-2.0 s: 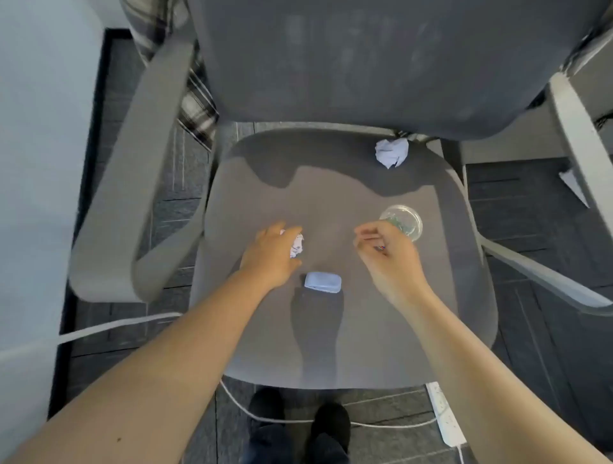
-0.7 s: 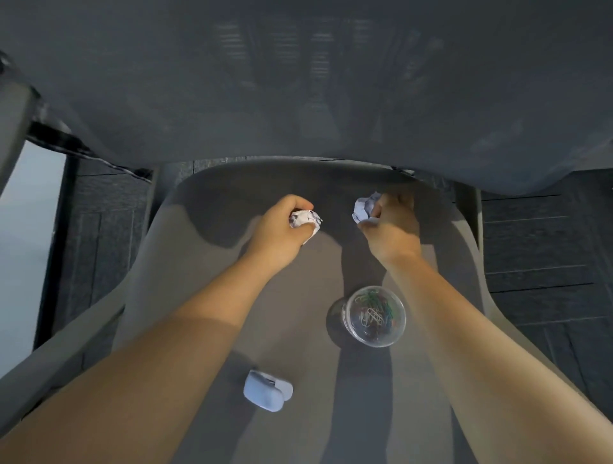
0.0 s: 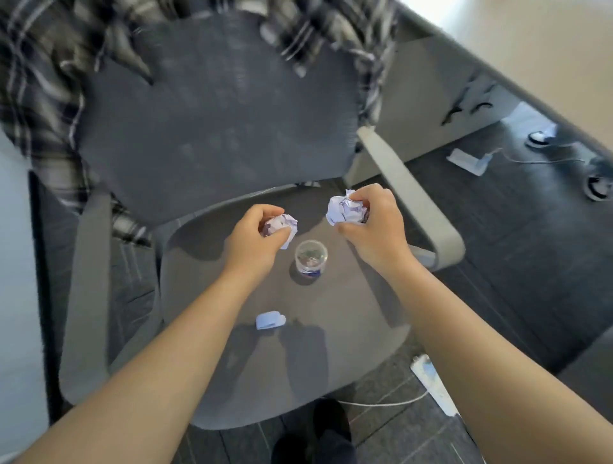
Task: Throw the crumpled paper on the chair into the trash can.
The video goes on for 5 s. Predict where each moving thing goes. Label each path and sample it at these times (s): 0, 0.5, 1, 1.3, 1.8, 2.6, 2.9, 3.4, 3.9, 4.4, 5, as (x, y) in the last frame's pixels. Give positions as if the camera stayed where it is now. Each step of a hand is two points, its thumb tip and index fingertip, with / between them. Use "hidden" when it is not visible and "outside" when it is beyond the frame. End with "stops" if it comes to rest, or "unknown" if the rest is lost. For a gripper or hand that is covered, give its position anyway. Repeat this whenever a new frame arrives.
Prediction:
crumpled paper ball: (281, 229) outside outside outside outside outside hidden hidden hidden hidden hidden
crumpled paper ball: (346, 210) outside outside outside outside outside hidden hidden hidden hidden hidden
left hand: (287, 226)/(286, 209) outside outside outside outside outside outside unknown
right hand: (340, 222)/(347, 197) outside outside outside outside outside outside unknown

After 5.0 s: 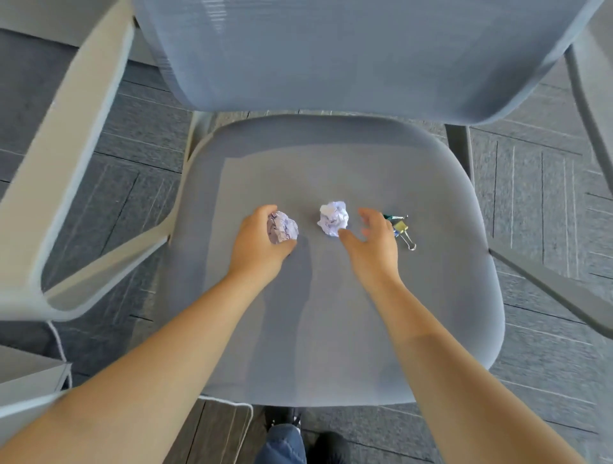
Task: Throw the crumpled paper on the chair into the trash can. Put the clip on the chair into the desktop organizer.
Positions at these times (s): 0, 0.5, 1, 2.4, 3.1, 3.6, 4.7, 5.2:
crumpled paper ball: (282, 228) (265, 209) (109, 345) outside outside hidden hidden hidden
crumpled paper ball: (332, 218) (334, 212) (246, 250) outside outside hidden hidden hidden
left hand: (293, 235)/(281, 206) (275, 218)/(261, 185) (136, 360)/(91, 309) outside outside outside (276, 333)/(269, 308) (282, 262)/(272, 251)
right hand: (343, 225)/(357, 205) (327, 219)/(331, 199) (225, 270)/(225, 230) outside outside outside (408, 281)/(409, 294) (358, 250)/(354, 244)

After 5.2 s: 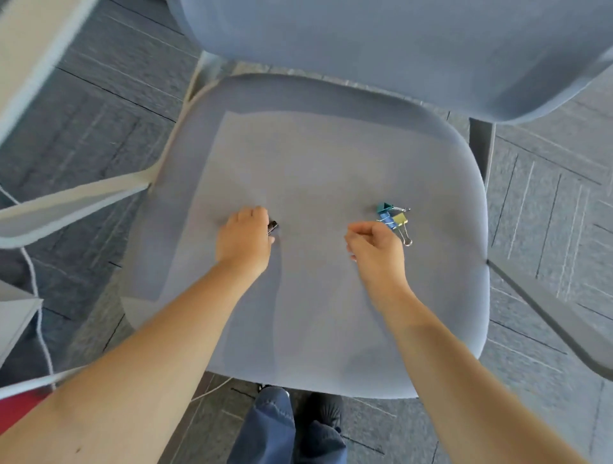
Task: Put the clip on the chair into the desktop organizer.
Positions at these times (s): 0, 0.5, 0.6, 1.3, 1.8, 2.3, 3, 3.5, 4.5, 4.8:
small black and gold battery: (272, 227) (325, 205) (325, 207) (248, 156) hidden hidden hidden hidden hidden hidden
bunch of colored binder clips: (393, 219) (393, 219) (378, 216) (346, 136) hidden hidden hidden hidden hidden hidden
left hand: (266, 233)/(259, 219) (324, 207)/(320, 201) (325, 207)/(322, 203) (244, 154)/(235, 149) unknown
right hand: (349, 233)/(345, 226) (352, 232)/(377, 192) (356, 225)/(367, 211) (346, 142)/(342, 136) unknown

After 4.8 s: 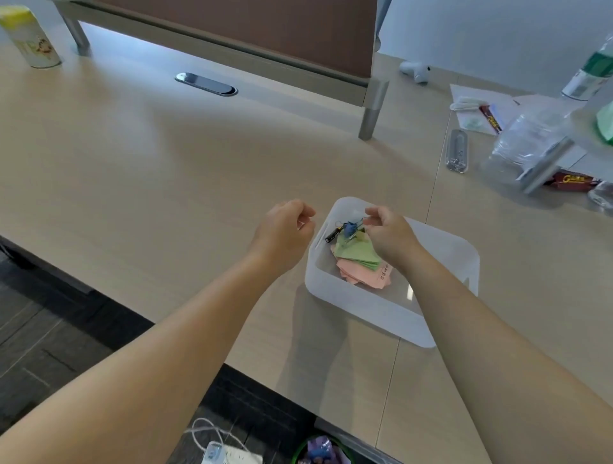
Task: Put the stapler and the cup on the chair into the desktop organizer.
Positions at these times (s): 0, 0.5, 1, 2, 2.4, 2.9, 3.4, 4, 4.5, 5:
left hand: (307, 215)/(310, 210) (260, 273)/(263, 258) unknown
right hand: (372, 224)/(364, 209) (337, 248)/(332, 260) outside outside outside outside outside outside unknown

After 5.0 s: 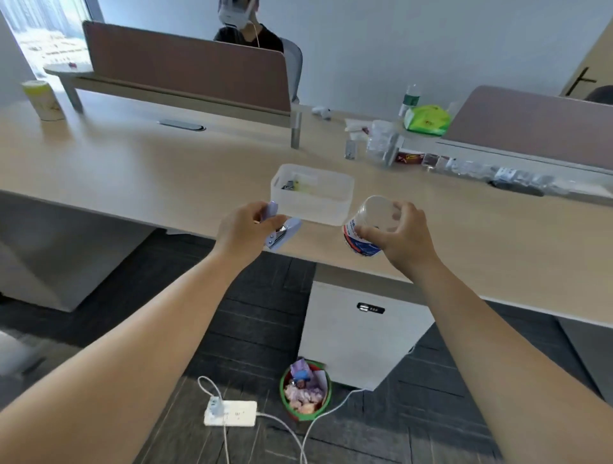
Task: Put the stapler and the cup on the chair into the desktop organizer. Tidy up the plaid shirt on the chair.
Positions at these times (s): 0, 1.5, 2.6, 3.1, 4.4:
small light blue stapler: (279, 227) (328, 196) hidden hidden hidden
clear plastic cup of paper clips: (372, 226) (368, 178) (304, 193) (299, 174) hidden
left hand: (284, 212)/(280, 214) (330, 192)/(328, 190) (280, 164)/(282, 165) (252, 155)/(253, 157) unknown
right hand: (355, 225)/(387, 200) (359, 175)/(373, 167) (300, 179)/(304, 177) (286, 153)/(286, 155) outside

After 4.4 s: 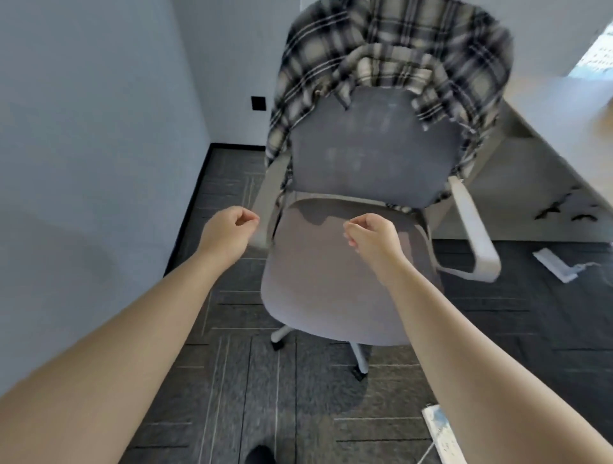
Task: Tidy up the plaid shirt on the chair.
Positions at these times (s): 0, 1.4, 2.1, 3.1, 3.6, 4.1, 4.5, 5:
gray office chair draped with a plaid shirt: (359, 201) (330, 227) (303, 192) (248, 161) (270, 157) (306, 173) (332, 166) (404, 179)
left hand: (257, 216)/(262, 217) (244, 261)/(249, 260) (191, 142)/(201, 143) (208, 34)/(219, 42) (260, 25)/outside (328, 82)/(314, 57) (348, 50)/(335, 57) (438, 90)/(428, 59)
right hand: (345, 224)/(345, 228) (303, 278)/(305, 275) (305, 126)/(306, 115) (253, 66)/(287, 62) (277, 46)/(309, 61) (326, 83)/(376, 105) (357, 82)/(413, 107) (448, 97)/(504, 126)

